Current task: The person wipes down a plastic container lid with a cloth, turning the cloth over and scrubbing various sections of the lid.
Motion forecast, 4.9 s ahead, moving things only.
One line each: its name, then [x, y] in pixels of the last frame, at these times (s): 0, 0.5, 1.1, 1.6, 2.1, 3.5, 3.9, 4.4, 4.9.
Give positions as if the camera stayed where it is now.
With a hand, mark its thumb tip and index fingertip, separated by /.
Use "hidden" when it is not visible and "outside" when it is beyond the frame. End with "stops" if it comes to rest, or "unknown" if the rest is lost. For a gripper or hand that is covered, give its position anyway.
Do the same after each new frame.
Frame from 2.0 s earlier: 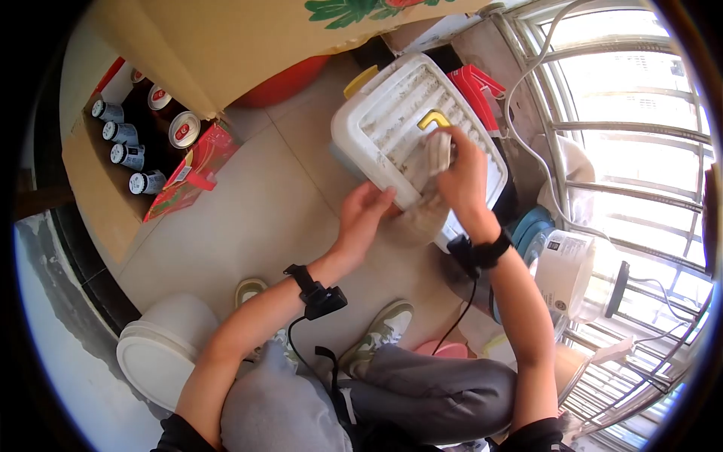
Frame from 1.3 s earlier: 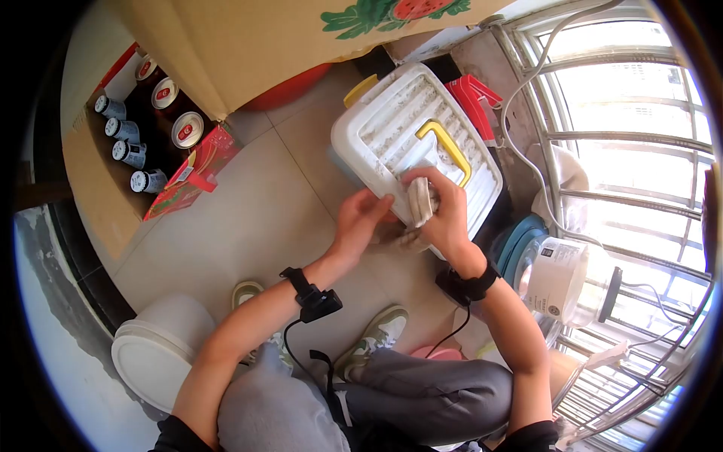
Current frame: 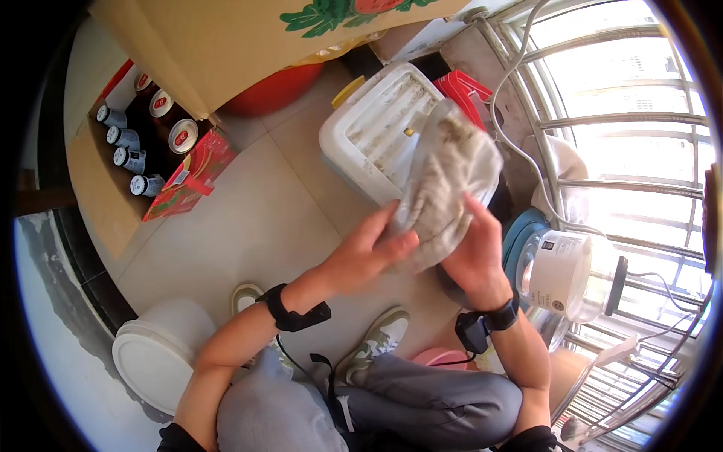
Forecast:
striped beige cloth: [447, 183] [437, 227] [424, 140] [419, 140] [419, 136] [417, 166] [461, 163] [428, 101] [377, 164]
left hand: [417, 232]/[423, 212] [401, 221]/[409, 229] [374, 198]/[375, 203] [376, 195]/[382, 201] [376, 197]/[379, 208] [376, 199]/[380, 204] [377, 218]/[380, 223] [351, 197]/[358, 217] [352, 195]/[360, 220]
right hand: [469, 189]/[437, 178] [481, 188]/[451, 176] [410, 153]/[413, 144] [403, 153]/[413, 160] [415, 159]/[425, 164] [423, 161]/[414, 156] [486, 115]/[481, 105] [418, 121]/[424, 127] [388, 216]/[397, 213]

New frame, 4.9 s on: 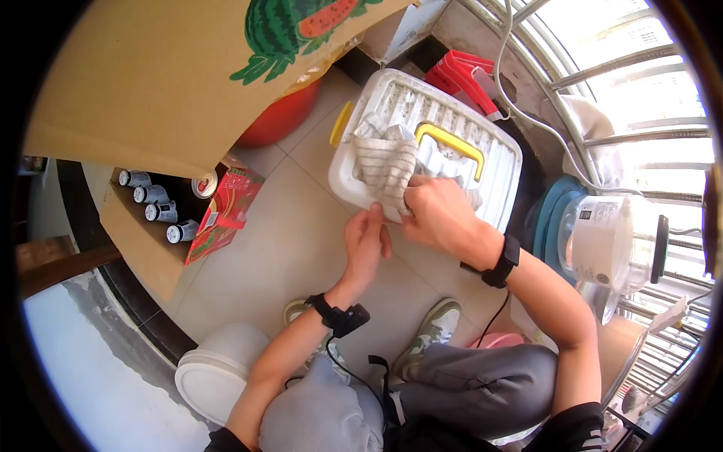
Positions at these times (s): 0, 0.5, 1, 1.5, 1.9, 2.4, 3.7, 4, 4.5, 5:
striped beige cloth: [390, 167] [414, 88] [377, 168] [397, 96] [382, 168] [423, 172] [414, 141] [424, 98] [399, 175] [415, 100]
left hand: [373, 202]/[387, 224] [374, 204]/[381, 228] [373, 204]/[383, 226] [373, 203]/[383, 227] [374, 204]/[387, 225] [388, 236]/[390, 200] [352, 192]/[359, 184] [353, 192]/[357, 181] stops
right hand: [411, 217]/[419, 212] [436, 119]/[430, 112] [407, 219]/[408, 210] [426, 140]/[413, 123] [405, 209]/[403, 204] [467, 172]/[423, 152] [416, 190]/[394, 166] [429, 131]/[413, 114] [398, 227]/[377, 202] [427, 131]/[407, 104]

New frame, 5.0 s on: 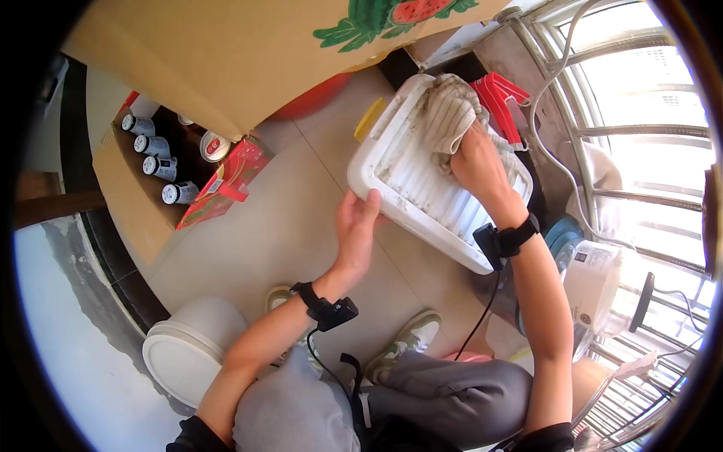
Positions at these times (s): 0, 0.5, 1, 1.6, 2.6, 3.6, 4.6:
striped beige cloth: [454, 113] [420, 169] [441, 113] [437, 99] [420, 118] [458, 216] [363, 154]
left hand: [372, 188]/[378, 174] [372, 196]/[371, 176] [371, 192]/[374, 176] [371, 190]/[375, 175] [371, 194]/[374, 179] [368, 220]/[380, 189] [345, 144]/[311, 112]
right hand: [457, 146]/[445, 115] [396, 220]/[388, 187] [437, 148]/[428, 120] [446, 134]/[445, 115] [447, 140]/[443, 118] [518, 163]/[466, 157] [512, 258]/[532, 240]

